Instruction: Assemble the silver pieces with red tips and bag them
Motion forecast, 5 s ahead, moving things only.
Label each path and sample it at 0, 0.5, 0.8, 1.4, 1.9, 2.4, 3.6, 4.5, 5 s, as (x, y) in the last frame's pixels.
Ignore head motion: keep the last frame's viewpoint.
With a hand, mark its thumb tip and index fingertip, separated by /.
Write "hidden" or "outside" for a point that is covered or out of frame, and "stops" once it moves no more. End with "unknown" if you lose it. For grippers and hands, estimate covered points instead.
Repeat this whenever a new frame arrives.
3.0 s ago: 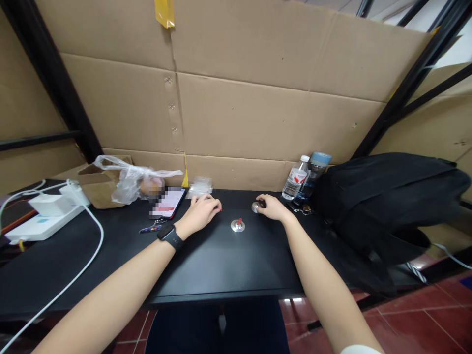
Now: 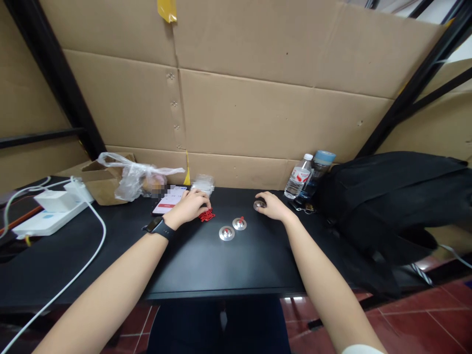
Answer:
silver disc: (259, 205) (260, 205) (260, 205) (231, 200) (231, 201) (231, 203) (239, 212) (232, 203) (229, 204)
small red tip: hidden (220, 207) (224, 207) (226, 200) (228, 202) (228, 203) (239, 211) (229, 203) hidden
left hand: (211, 207)/(209, 210) (217, 205)/(217, 206) (223, 207)/(223, 207) (226, 201)/(226, 202) (226, 203)/(228, 202) (224, 201)/(226, 201) (204, 205)/(207, 206) (231, 205)/(231, 205) (225, 205)/(227, 203)
right hand: (258, 209)/(255, 199) (260, 211)/(257, 202) (262, 212)/(258, 202) (230, 210)/(233, 195) (227, 211)/(233, 204) (233, 204)/(233, 209) (261, 210)/(256, 204) (234, 204)/(234, 204) (226, 213)/(231, 200)

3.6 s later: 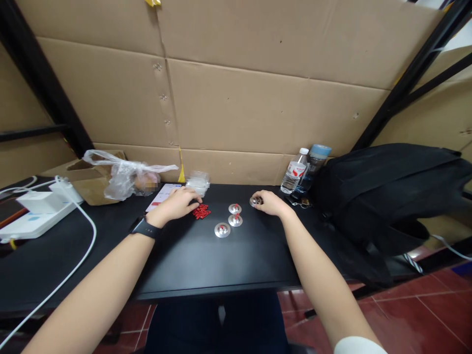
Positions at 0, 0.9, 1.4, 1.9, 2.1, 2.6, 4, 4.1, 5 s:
silver disc with red tip: (235, 220) (235, 220) (235, 220) (235, 220) (235, 220) (235, 220) (235, 222) (236, 221) (229, 200)
silver disc: (222, 230) (222, 230) (222, 230) (222, 230) (222, 230) (222, 230) (224, 230) (223, 229) (226, 200)
silver disc: (235, 208) (227, 200) (224, 201) (255, 200) (255, 200) (255, 201) hidden hidden hidden
small red tip: (235, 207) (224, 200) hidden hidden hidden hidden hidden hidden hidden
left hand: (198, 203)/(202, 203) (225, 202)/(225, 201) (219, 201)/(222, 200) (200, 204)/(200, 205) (196, 200)/(196, 202) (191, 199)/(197, 195) (226, 228)/(225, 232) (225, 223)/(223, 229) (223, 199)/(223, 200)
right hand: (257, 206)/(252, 199) (228, 200)/(228, 200) (220, 210)/(225, 197) (254, 201)/(254, 197) (254, 205)/(253, 199) (255, 203)/(254, 195) (239, 221)/(238, 223) (241, 221)/(240, 223) (228, 201)/(226, 191)

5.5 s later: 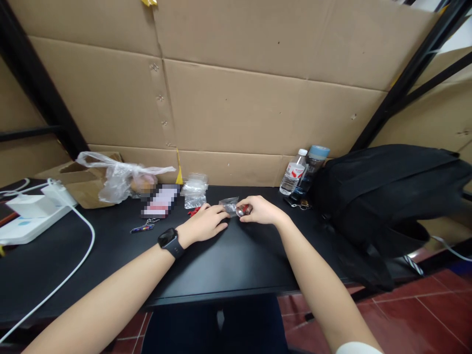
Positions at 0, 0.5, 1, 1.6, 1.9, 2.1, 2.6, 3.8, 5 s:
silver disc with red tip: (243, 209) (245, 211) (238, 212) (232, 205) (227, 202) (229, 204) (232, 208) hidden (231, 214)
silver disc: (243, 209) (245, 211) (238, 212) (232, 205) (228, 202) (229, 204) (232, 208) hidden (231, 214)
left hand: (228, 224)/(232, 220) (230, 228)/(236, 223) (227, 231)/(236, 225) (227, 232)/(236, 226) (229, 228)/(234, 223) (229, 223)/(234, 212) (227, 228)/(234, 223) (219, 208)/(219, 199) (220, 213)/(225, 202)
right hand: (241, 221)/(236, 210) (241, 221)/(244, 215) (237, 220)/(236, 216) (230, 211)/(233, 204) (231, 207)/(231, 198) (233, 210)/(230, 198) (233, 213)/(233, 203) (238, 210)/(240, 205) (236, 210)/(235, 209)

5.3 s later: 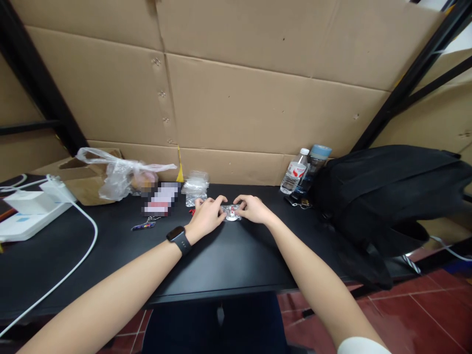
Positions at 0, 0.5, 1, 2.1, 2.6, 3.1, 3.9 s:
silver disc with red tip: (232, 212) (227, 202) hidden (223, 186) stops
silver disc: (232, 212) (227, 202) hidden hidden hidden hidden hidden
silver disc: hidden hidden (255, 202) (255, 202) (255, 202) (255, 202) (226, 195)
small clear zip bag: (232, 211) (227, 202) hidden (222, 186) stops
small clear zip bag: hidden (196, 198) (194, 197) (232, 206) stops
left hand: (223, 213)/(227, 203) (194, 196)/(196, 192) (183, 198)/(195, 191) (203, 205)/(203, 206) (203, 206)/(201, 208) (204, 205)/(202, 209) (217, 197)/(217, 197)
right hand: (237, 213)/(234, 206) (229, 208)/(227, 201) (213, 196)/(208, 186) (245, 193)/(243, 188) (257, 207)/(252, 197) (257, 207)/(252, 199) (228, 203)/(228, 189)

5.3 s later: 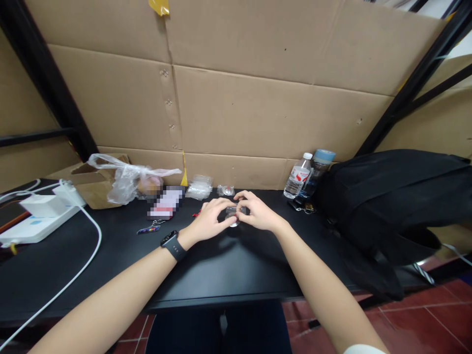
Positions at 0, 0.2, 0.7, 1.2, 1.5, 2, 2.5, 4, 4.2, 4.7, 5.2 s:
silver disc: (235, 218) (237, 223) (244, 235) stops
silver disc: hidden hidden (259, 205) (258, 206) (259, 206) (259, 203) (237, 195) (227, 202) (226, 201) (227, 202) (232, 204)
small red tip: hidden (239, 220) (245, 231) stops
small red tip: hidden hidden hidden hidden hidden hidden (221, 196) (223, 200) (222, 199) (221, 200) (228, 204)
left hand: (234, 218)/(236, 209) (235, 221)/(238, 216) (230, 224)/(235, 219) (204, 208)/(213, 211) (211, 218)/(211, 216) (215, 208)/(214, 211) (221, 199)/(223, 197) (226, 201)/(226, 204) (226, 201)/(226, 205) (225, 201)/(226, 204) (228, 205)/(231, 202)
right hand: (238, 215)/(239, 217) (243, 219)/(244, 222) (249, 239)/(244, 233) (261, 212)/(257, 203) (260, 212)/(255, 202) (262, 208)/(256, 199) (238, 205)/(237, 190) (225, 212)/(231, 203) (224, 213)/(231, 204) (229, 205)/(229, 206) (232, 206)/(233, 210)

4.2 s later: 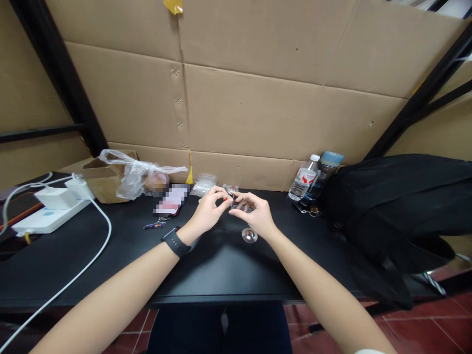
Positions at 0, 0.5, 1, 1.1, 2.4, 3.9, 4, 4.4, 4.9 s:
silver disc: (249, 235) (249, 235) (249, 235) (249, 235) (247, 229) (256, 215) (255, 214) (255, 218) (246, 220)
silver disc: (233, 201) (234, 201) (238, 204) (239, 206) (232, 214) (256, 215) (256, 214) (255, 218) (247, 220)
small red tip: (249, 234) (249, 234) (249, 234) (249, 234) (247, 223) (259, 215) (259, 215) hidden hidden
left hand: (232, 200)/(232, 204) (231, 200)/(232, 203) (235, 204)/(237, 202) (238, 213)/(240, 193) (233, 211)/(234, 214) (231, 225)/(240, 224) (231, 226)/(241, 226) (231, 230)/(246, 229) (231, 230)/(246, 230)
right hand: (231, 212)/(237, 204) (236, 204)/(235, 206) (238, 205)/(239, 210) (238, 206)/(238, 209) (247, 228)/(247, 229) (253, 225)/(247, 216) (252, 223)/(247, 215) (252, 233)/(253, 224) (248, 227)/(244, 221)

